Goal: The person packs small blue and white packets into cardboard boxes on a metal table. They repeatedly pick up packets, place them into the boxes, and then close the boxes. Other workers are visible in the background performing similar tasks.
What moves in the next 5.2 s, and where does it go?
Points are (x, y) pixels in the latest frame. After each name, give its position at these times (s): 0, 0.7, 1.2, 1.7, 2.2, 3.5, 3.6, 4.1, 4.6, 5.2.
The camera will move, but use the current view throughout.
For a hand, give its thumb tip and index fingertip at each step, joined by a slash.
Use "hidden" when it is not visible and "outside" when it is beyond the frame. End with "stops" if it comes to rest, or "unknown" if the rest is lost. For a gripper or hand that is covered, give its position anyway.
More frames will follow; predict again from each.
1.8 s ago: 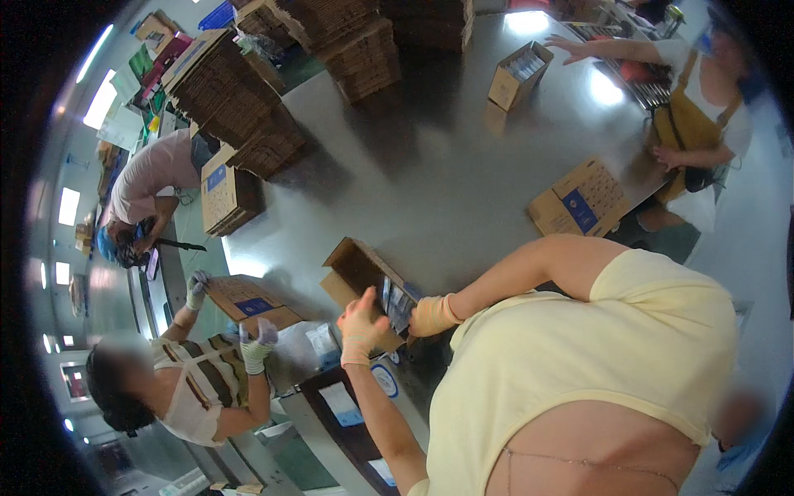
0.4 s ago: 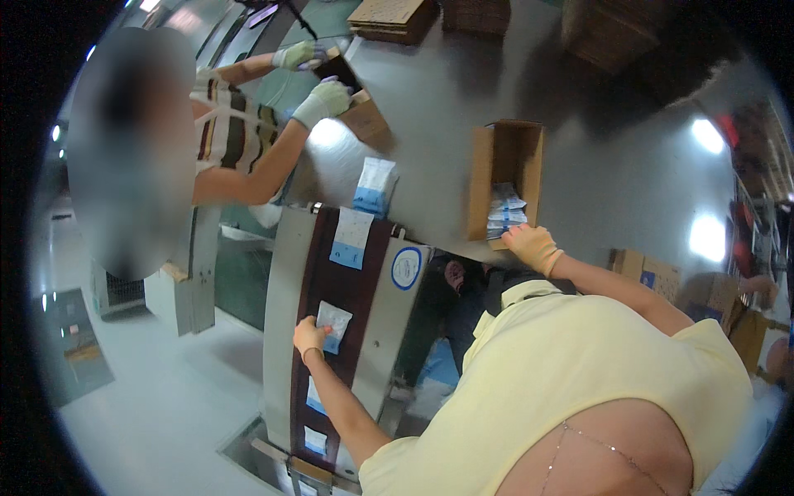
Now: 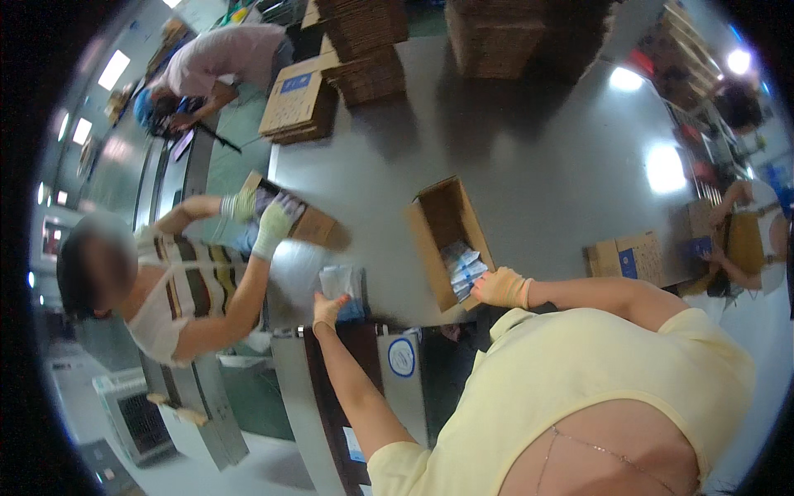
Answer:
cardboard box with blue label: (449, 243) (449, 239) (447, 236) (442, 233) (451, 229) (449, 232) (446, 235) (451, 237) (453, 236) (497, 224)
bunch of blue and white packets: (340, 288) (403, 244) (461, 234) (460, 238) stops
bunch of blue and white packets: hidden hidden hidden hidden (352, 290) (338, 298) (346, 292) (408, 252) (376, 283) (452, 284)
left hand: (339, 291)/(331, 294) (418, 250)/(404, 227) (465, 241)/(445, 200) (471, 217)/(457, 230) (421, 384)/(407, 378) (317, 299)/(314, 297) (338, 293)/(325, 289) (404, 266)/(395, 252) (353, 295)/(374, 269) (428, 311)/(446, 265)
right hand: (484, 296)/(485, 293) (478, 300)/(476, 295) (471, 295)/(471, 289) (478, 282)/(475, 278) (487, 271)/(479, 270) (487, 280)/(483, 278) (483, 283)/(480, 281) (486, 282)/(481, 281) (492, 290)/(485, 283) (488, 275)/(483, 273)

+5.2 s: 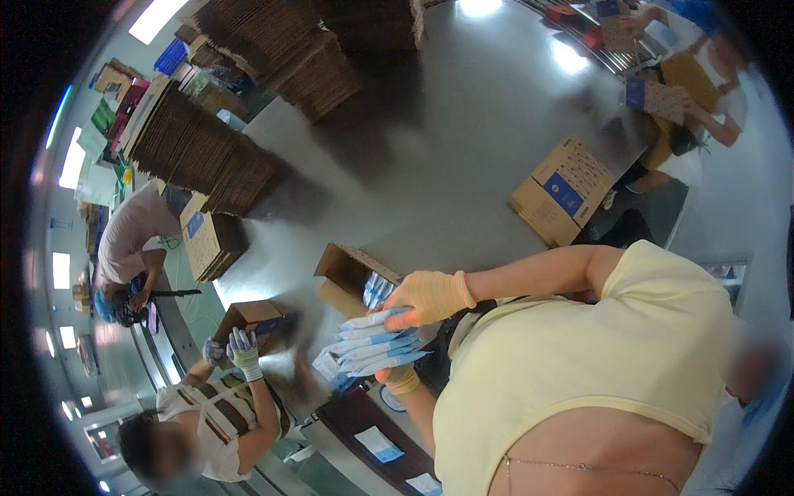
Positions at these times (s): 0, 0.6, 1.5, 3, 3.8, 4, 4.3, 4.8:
cardboard box with blue label: (356, 283) (356, 283) (365, 296) (527, 38) stops
cardboard box with blue label: (563, 191) (563, 191) (563, 191) (558, 187) (377, 178) (380, 219) (358, 278) (379, 290)
bunch of blue and white packets: (376, 343) (318, 314) (356, 289) hidden hidden hidden hidden hidden
blue and white packet: (376, 320) (475, 261) stops
left hand: (372, 375)/(370, 324) (330, 315)/(314, 305) (366, 289)/(337, 274) (513, 207)/(508, 190) (359, 255)/(383, 246) (368, 273)/(387, 262) (386, 318)/(388, 312) (375, 298)/(374, 305)
right hand: (389, 328)/(396, 318) (419, 283)/(415, 255) (397, 307)/(402, 298) (546, 227)/(562, 241) (436, 211)/(455, 165) (427, 233)/(425, 189) (411, 281)/(392, 275) (410, 267)/(392, 262)

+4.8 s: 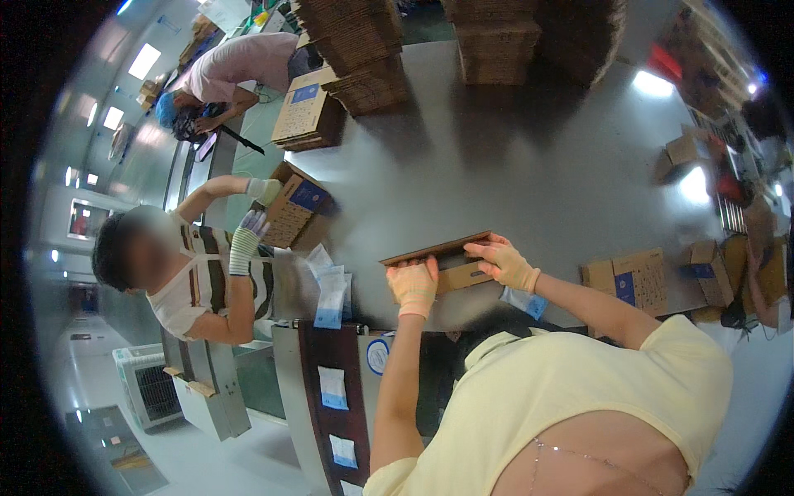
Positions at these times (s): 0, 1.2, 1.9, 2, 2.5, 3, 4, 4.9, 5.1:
cardboard box with blue label: (440, 264) (456, 238) (444, 243) (434, 255) (433, 269) (415, 257) (420, 255) (416, 245) (415, 248)
blue and white packet: (524, 301) (524, 301) (524, 301) (524, 301) (524, 301) (537, 318) (433, 379) (316, 345) (331, 294)
left hand: (428, 267)/(422, 272) (444, 255)/(441, 260) (436, 251)/(405, 246) (437, 270)/(406, 257) (449, 324)/(450, 330) (534, 299)/(533, 282) (436, 386)/(430, 378) (324, 349)/(319, 343) (338, 300)/(331, 297)
right hand: (479, 264)/(466, 249) (504, 266)/(501, 268) (486, 279)/(486, 282) (483, 291)/(481, 294) (475, 310)/(476, 311) (465, 297)/(464, 298) (464, 293)/(463, 293) stops

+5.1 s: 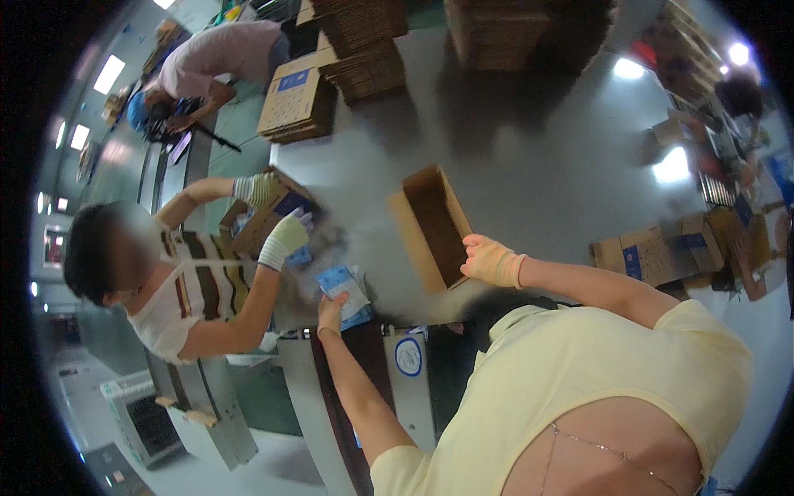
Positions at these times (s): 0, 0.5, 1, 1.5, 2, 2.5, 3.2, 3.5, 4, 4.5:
cardboard box with blue label: (432, 229) (441, 230) (443, 220) (453, 223) (444, 237) (445, 242) (442, 239) (445, 235) (455, 231) (457, 228)
bunch of blue and white packets: (351, 301) (386, 274) (433, 239) (461, 250) (461, 283) (461, 268) stops
bunch of blue and white packets: hidden hidden hidden hidden hidden (346, 299) (351, 291) (327, 266) (402, 248) (403, 232)
left hand: (346, 295)/(336, 293) (417, 269)/(411, 262) (432, 248)/(419, 229) (458, 273)/(451, 235) (469, 261)/(466, 254) (325, 381)/(314, 379) (358, 287)/(346, 288) (333, 263)/(324, 259) (405, 263)/(403, 236) (417, 240)/(407, 218)
right hand: (479, 268)/(478, 270) (480, 277)/(479, 276) (465, 274)/(462, 271) (476, 285)/(476, 284) (471, 284)/(470, 274) (486, 279)/(486, 280) (482, 283)/(483, 286) (481, 283)/(484, 285) (485, 287)/(486, 288) (477, 289)/(477, 286)

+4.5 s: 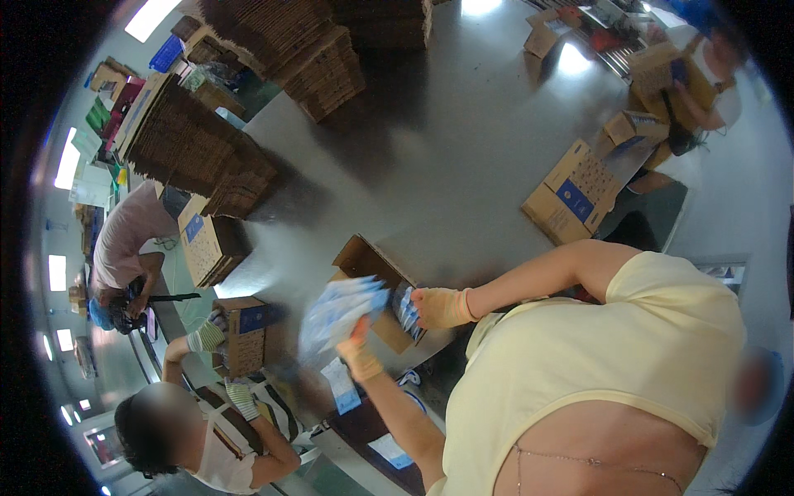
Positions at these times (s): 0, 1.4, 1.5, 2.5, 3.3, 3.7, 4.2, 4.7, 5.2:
cardboard box with blue label: (378, 288) (383, 280) (382, 283) (380, 287) (426, 234) (535, 53) stops
cardboard box with blue label: (572, 193) (572, 193) (572, 193) (572, 193) (572, 193) (572, 193) (559, 194) (516, 152) (417, 252)
bunch of blue and white packets: (341, 315) (391, 287) (391, 287) (391, 287) hidden hidden hidden hidden hidden
bunch of blue and white packets: hidden (367, 419) (357, 414) (322, 308) hidden hidden hidden hidden hidden
left hand: (356, 314)/(339, 299) (366, 423)/(357, 426) (356, 416)/(348, 419) (348, 305)/(323, 291) (373, 334)/(365, 328) (418, 272)/(413, 262) (514, 215)/(509, 203) (473, 198)/(481, 211) (400, 313)/(408, 305)
right hand: (434, 319)/(433, 316) (434, 303)/(434, 305) (434, 304)/(433, 305) (430, 318)/(428, 316) (449, 281)/(457, 278) (563, 119)/(575, 109) (553, 240)/(561, 250) (544, 212)/(571, 201) (456, 282)/(441, 260)

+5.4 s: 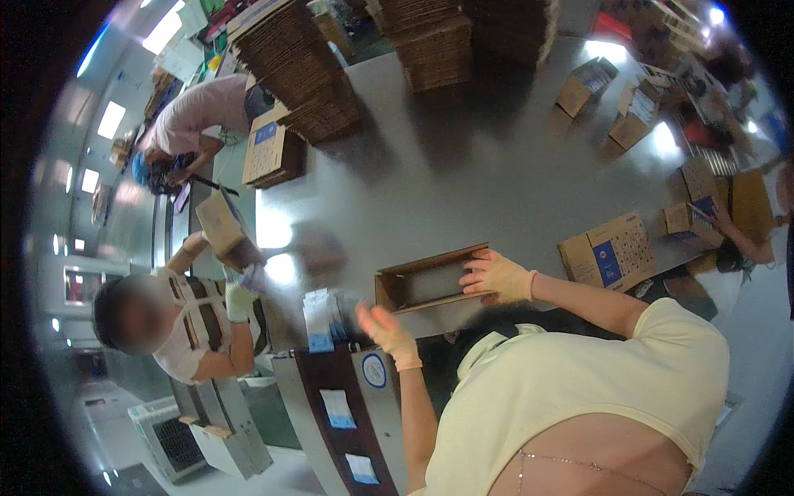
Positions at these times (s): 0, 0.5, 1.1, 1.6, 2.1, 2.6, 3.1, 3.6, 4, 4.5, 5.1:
cardboard box with blue label: (432, 279) (433, 266) (440, 269) (424, 268) (429, 265) (423, 266) (416, 267) (471, 240) (473, 237) (468, 236) (473, 230)
bunch of blue and white packets: hidden hidden hidden hidden hidden (357, 447) (319, 320) (409, 255) (415, 256) (409, 255) (429, 260)
left hand: (396, 301)/(379, 295) (440, 285)/(433, 274) (420, 279)/(415, 284) (413, 277)/(390, 273) (425, 276)/(400, 265) (358, 444)/(340, 441) (313, 328)/(308, 330) (432, 271)/(415, 260) (419, 270)/(404, 255) (406, 262)/(386, 245) (428, 280)/(415, 245)
right hand: (481, 300)/(467, 289) (477, 267)/(466, 244) (485, 308)/(480, 304) (475, 306)/(473, 305) (474, 305)/(472, 298) (469, 304)/(473, 298) (462, 305)/(463, 301) (500, 297)/(502, 290) (497, 297)/(501, 290) (497, 297)/(500, 288) (499, 291)/(501, 284)

